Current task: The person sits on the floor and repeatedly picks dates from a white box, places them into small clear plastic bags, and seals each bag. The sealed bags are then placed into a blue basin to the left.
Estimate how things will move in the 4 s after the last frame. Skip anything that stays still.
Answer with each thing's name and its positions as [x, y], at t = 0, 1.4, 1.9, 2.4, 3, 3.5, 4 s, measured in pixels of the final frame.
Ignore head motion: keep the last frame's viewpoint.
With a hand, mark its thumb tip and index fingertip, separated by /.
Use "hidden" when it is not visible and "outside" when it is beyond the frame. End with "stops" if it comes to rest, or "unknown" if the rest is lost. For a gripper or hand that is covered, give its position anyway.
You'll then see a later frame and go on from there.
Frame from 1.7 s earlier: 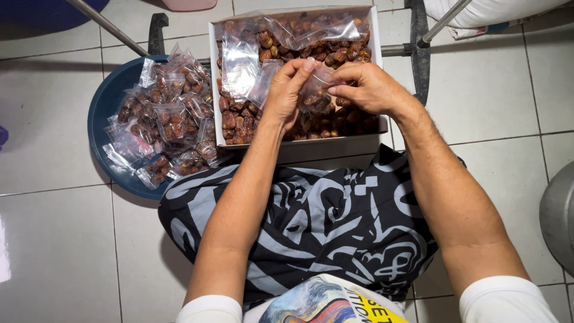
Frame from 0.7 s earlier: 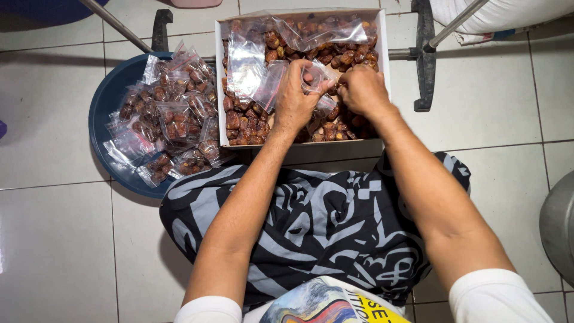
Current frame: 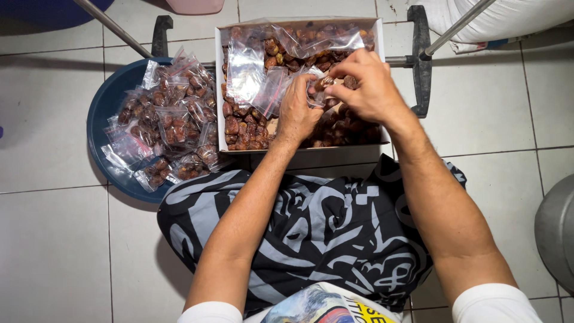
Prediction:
left hand: [326, 105]/[313, 79] [330, 103]/[302, 65] [330, 104]/[302, 66] [319, 105]/[308, 68] [319, 106]/[311, 71] [324, 112]/[314, 66] [309, 85]/[315, 84]
right hand: [328, 92]/[333, 78] [345, 104]/[347, 99] [355, 109]/[356, 101] [322, 86]/[327, 76] [315, 99]/[321, 86] [323, 96]/[321, 86] [328, 103]/[326, 89]

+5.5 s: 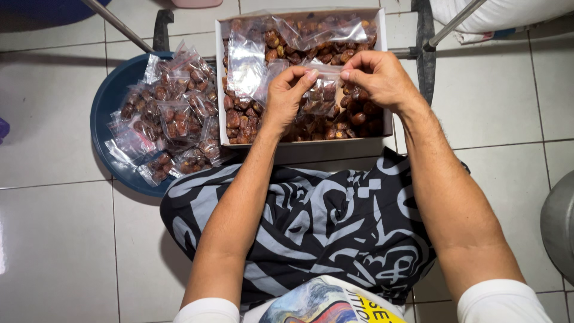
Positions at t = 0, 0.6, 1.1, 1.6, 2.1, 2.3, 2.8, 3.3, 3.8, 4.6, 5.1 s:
small clear zip bag: [321, 91] [322, 93] [323, 97] [322, 97] [313, 97] [304, 91] [296, 80] hidden hidden hidden hidden
small clear zip bag: hidden hidden hidden hidden hidden hidden hidden [273, 79] [266, 90] [300, 80] [302, 94]
left hand: [313, 75]/[317, 73] [316, 75]/[319, 74] [317, 77]/[320, 75] [319, 77]/[321, 77] [306, 78]/[308, 79] [293, 73]/[296, 75] [275, 69]/[272, 56] [256, 75]/[257, 67] [248, 71]/[248, 68] [291, 72]/[290, 83] [306, 84]/[293, 94]
right hand: [343, 74]/[344, 73] [336, 80]/[338, 77] [335, 87]/[333, 72] [328, 80]/[332, 80] [312, 80]/[312, 76] [312, 78]/[312, 71] [314, 70]/[312, 68] [286, 80]/[289, 72] [272, 89]/[271, 84] [316, 58]/[320, 54] [307, 79]/[311, 79]

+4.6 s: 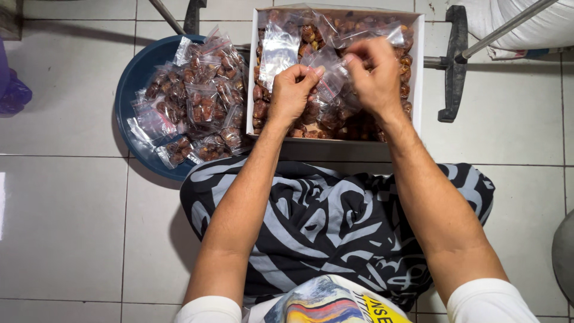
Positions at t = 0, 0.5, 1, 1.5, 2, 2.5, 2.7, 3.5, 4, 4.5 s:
small clear zip bag: [328, 79] [329, 93] [331, 81] [334, 84] [336, 85] [338, 85] [339, 84] [338, 86] stops
reddish-brown dates: hidden hidden hidden hidden hidden hidden hidden hidden [347, 81] [339, 91]
left hand: [321, 69]/[318, 81] [334, 83]/[320, 92] [326, 87]/[320, 84] [329, 88]/[328, 72] [337, 97]/[336, 68] [360, 108]/[333, 70] [361, 108]/[332, 69] [355, 108]/[329, 70] [347, 106]/[331, 73] [337, 105]/[333, 75]
right hand: [348, 59]/[352, 55] [337, 78]/[340, 79] [340, 83]/[343, 84] [343, 80]/[346, 71] [342, 74]/[344, 76] [369, 113]/[369, 109] [354, 124]/[366, 110] [367, 123]/[375, 107] [349, 91]/[352, 72] [336, 88]/[347, 85]

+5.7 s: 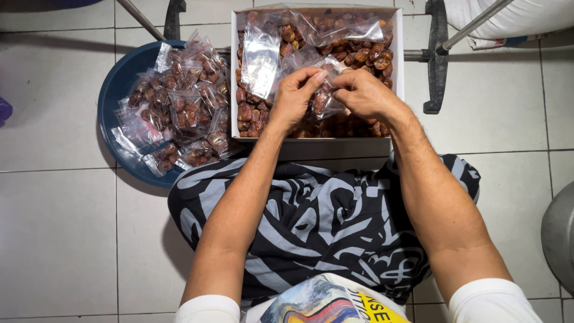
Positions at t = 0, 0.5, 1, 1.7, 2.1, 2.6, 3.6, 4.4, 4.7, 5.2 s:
small clear zip bag: [326, 97] [329, 94] [327, 89] [317, 77] [313, 78] [314, 79] [316, 81] [320, 87] stops
left hand: [322, 78]/[327, 76] [322, 78]/[327, 69] [328, 100]/[326, 85] [330, 80]/[304, 69] [331, 83]/[305, 69] [333, 89]/[308, 71] [332, 95]/[306, 72] [332, 98]/[317, 73] [338, 104]/[320, 70] [324, 103]/[325, 83]
right hand: [333, 94]/[328, 94] [332, 88]/[327, 94] [330, 86]/[332, 88] [337, 58]/[334, 61] [371, 59]/[366, 53] [338, 120]/[348, 118] [353, 83]/[359, 87] [325, 84]/[320, 88] [330, 87]/[325, 86] [330, 97]/[325, 81]

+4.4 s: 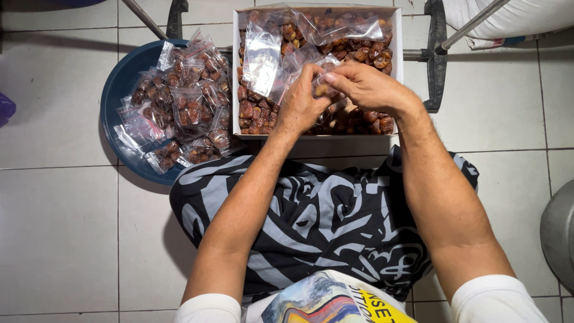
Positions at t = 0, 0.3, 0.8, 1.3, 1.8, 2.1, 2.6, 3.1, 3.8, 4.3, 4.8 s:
small clear zip bag: [322, 86] [324, 88] [325, 88] [323, 87] [327, 81] [327, 77] [323, 75] [322, 82] [318, 84] [322, 80] [325, 84]
yellowish-brown date: [323, 90] [325, 90] [326, 89] [329, 86] [329, 84] [330, 82] [330, 80] [327, 88] hidden hidden hidden
left hand: [333, 97]/[319, 72] [339, 103]/[322, 70] [326, 102]/[327, 82] [326, 95]/[320, 84] [317, 82]/[323, 75] [315, 77]/[320, 71] [313, 71]/[319, 66] [308, 71]/[314, 71] [327, 94]/[320, 63] [338, 85]/[319, 65] [338, 96]/[322, 70]
right hand: [327, 83]/[322, 87] [331, 86]/[327, 85] [332, 96]/[326, 80] [331, 89]/[327, 79] [338, 88]/[329, 82] [341, 80]/[335, 77] [346, 72]/[340, 67] [351, 80]/[335, 74] [321, 84]/[321, 82] [355, 79]/[354, 71] [374, 78]/[366, 68]

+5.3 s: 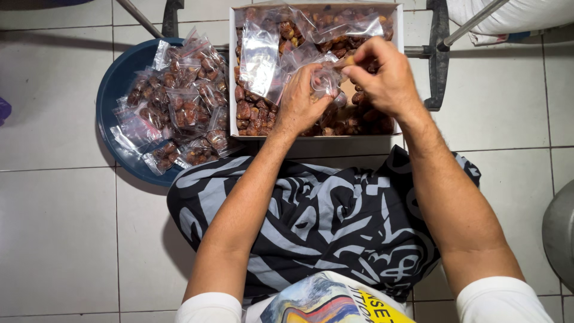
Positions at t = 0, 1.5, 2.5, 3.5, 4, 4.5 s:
small clear zip bag: [325, 83] [312, 77] [314, 79] [322, 87] [321, 85] [323, 92]
golden-tipped date: [345, 62] [311, 75] [307, 80] [315, 83] [317, 88] [325, 104]
orange-brown date: hidden hidden [341, 59] [332, 67] [327, 71] [333, 65]
left hand: [333, 95]/[319, 67] [323, 84]/[316, 72] [322, 84]/[315, 63] [337, 92]/[330, 74] [328, 92]/[322, 66] [321, 76]/[327, 65]
right hand: [348, 73]/[360, 66] [358, 97]/[357, 97] [349, 57]/[346, 51] [332, 70]/[334, 70] [326, 75]/[325, 65] [333, 67]/[332, 57]

